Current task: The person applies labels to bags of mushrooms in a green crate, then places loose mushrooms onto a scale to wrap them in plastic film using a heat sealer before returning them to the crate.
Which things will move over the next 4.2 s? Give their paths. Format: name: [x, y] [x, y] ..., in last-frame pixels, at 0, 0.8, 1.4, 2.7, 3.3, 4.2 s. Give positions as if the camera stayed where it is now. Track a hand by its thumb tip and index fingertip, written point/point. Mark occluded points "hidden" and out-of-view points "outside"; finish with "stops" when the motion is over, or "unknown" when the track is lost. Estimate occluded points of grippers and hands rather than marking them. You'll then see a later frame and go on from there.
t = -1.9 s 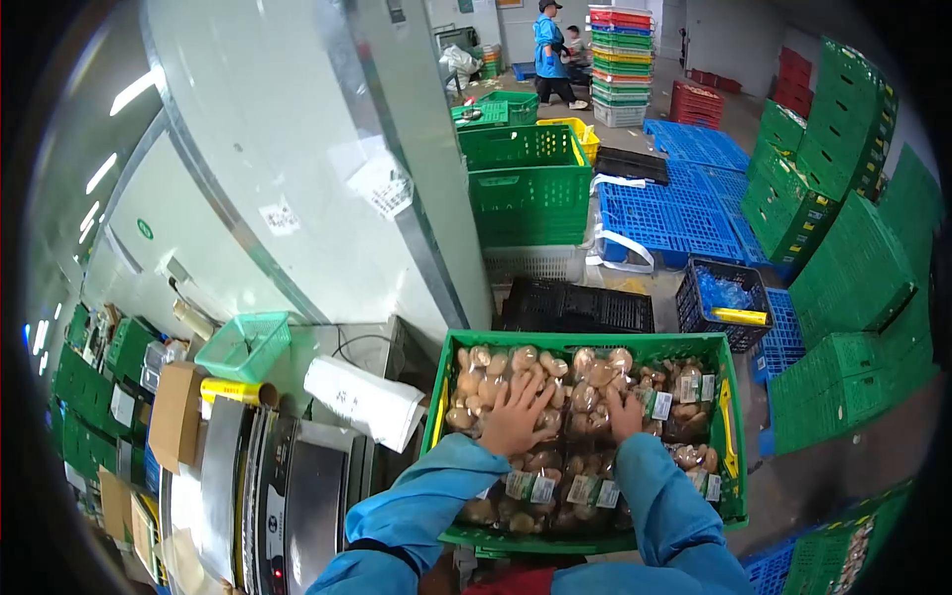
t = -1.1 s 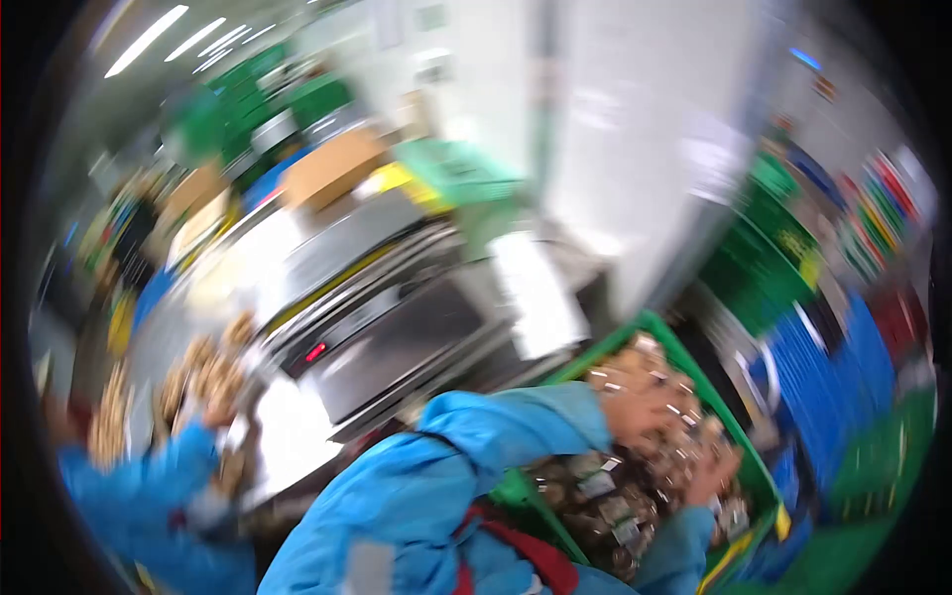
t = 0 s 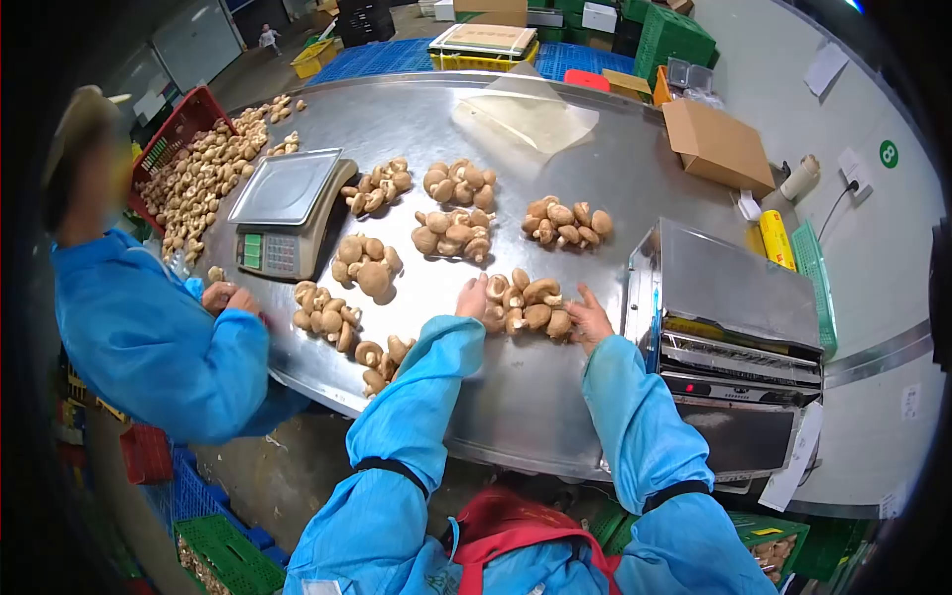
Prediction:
clear tray of brown mushrooms: [528, 305] [706, 277] [739, 291] [753, 289] stops
left hand: [483, 274]/[475, 277] [669, 224]/[670, 236] [644, 244]/[628, 227] [744, 284]/[740, 276] [666, 310]/[680, 295] [709, 333]/[709, 334]
right hand: [566, 303]/[578, 288] [758, 277]/[745, 262] [791, 291]/[780, 282] [765, 293]/[777, 277] [816, 356]/[816, 345] [808, 361]/[808, 360]

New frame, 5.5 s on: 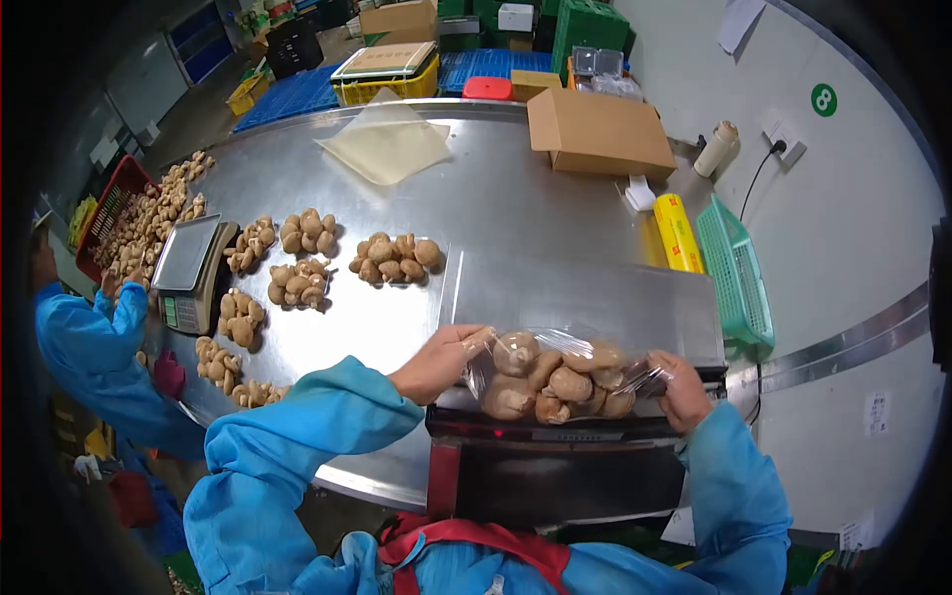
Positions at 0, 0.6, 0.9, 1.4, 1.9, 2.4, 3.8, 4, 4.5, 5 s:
clear tray of brown mushrooms: [561, 378] [531, 503] [525, 509] [491, 533] outside outside outside outside hidden hidden
clear plastic wrapping film: [565, 357] [536, 472] [537, 471] [516, 491] [584, 387] stops
left hand: [494, 343]/[506, 356] [447, 480]/[466, 479] [456, 475]/[456, 481] [455, 478]/[450, 474] [401, 592]/outside outside/[467, 594] outside outside [227, 403]/[240, 404] [227, 378]/[242, 374]
right hand: [648, 361]/[631, 371] [622, 492]/[600, 493] [613, 501]/[601, 509] [526, 532]/[517, 524] [504, 591]/[503, 573] outside outside outside [303, 425]/[315, 395] [296, 396]/[311, 357]

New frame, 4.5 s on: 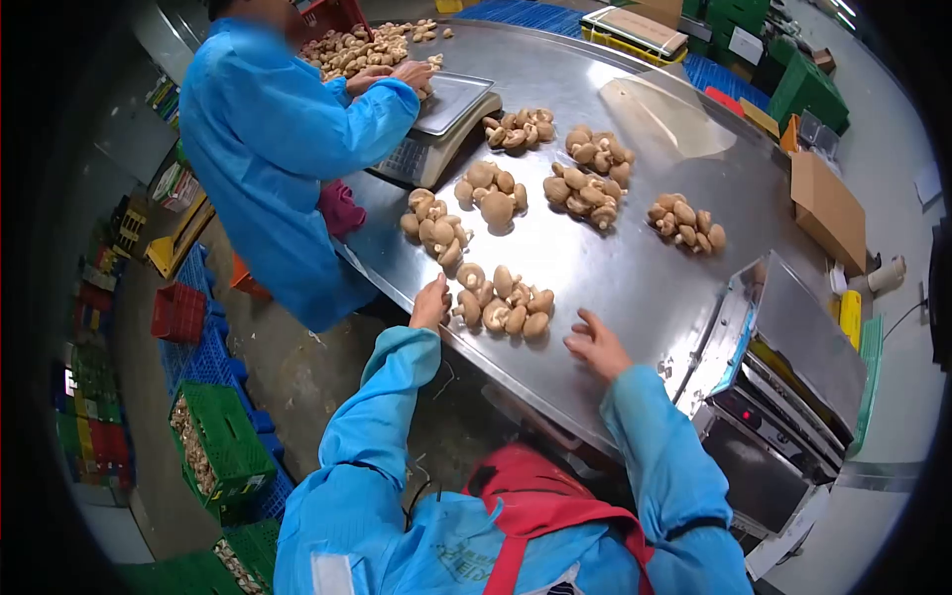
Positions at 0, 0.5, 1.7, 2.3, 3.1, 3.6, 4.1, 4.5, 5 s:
clear tray of brown mushrooms: [503, 302] [561, 288] [839, 361] [839, 361] [835, 371] [764, 483] [759, 485] [717, 504] [678, 567]
clear plastic wrapping film: [788, 399] [788, 399] [772, 407] [860, 363] [785, 361] [731, 457] [731, 452] [707, 461] [782, 404]
left hand: [442, 274]/[445, 281] [505, 250]/[524, 255] [764, 363]/[774, 372] [897, 317]/[905, 322] [795, 336]/[802, 324] [721, 438]/[719, 448] [716, 438]/[705, 441] [704, 436]/[696, 431] [677, 546]/[693, 535]
right hand: [568, 340]/[580, 313] [607, 310]/[623, 277] [832, 443]/[829, 434] unknown

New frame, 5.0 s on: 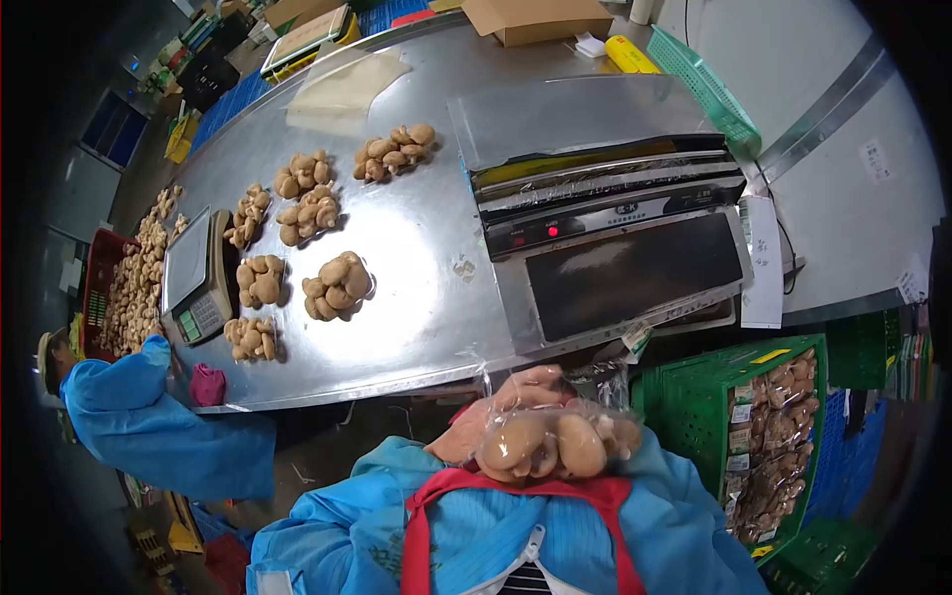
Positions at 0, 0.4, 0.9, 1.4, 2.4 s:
clear tray of brown mushrooms: [555, 443] [544, 482] [673, 476] [799, 554] [797, 528]
left hand: [536, 422]/[555, 395] [511, 467]/[553, 453] [593, 435]/[628, 417] [791, 530]/[809, 519] [767, 520]/[783, 522]
right hand: [550, 442]/[526, 439] [562, 497]/[541, 392] [635, 505]/[642, 463] [778, 561]/[778, 562] [783, 522]/[793, 516]

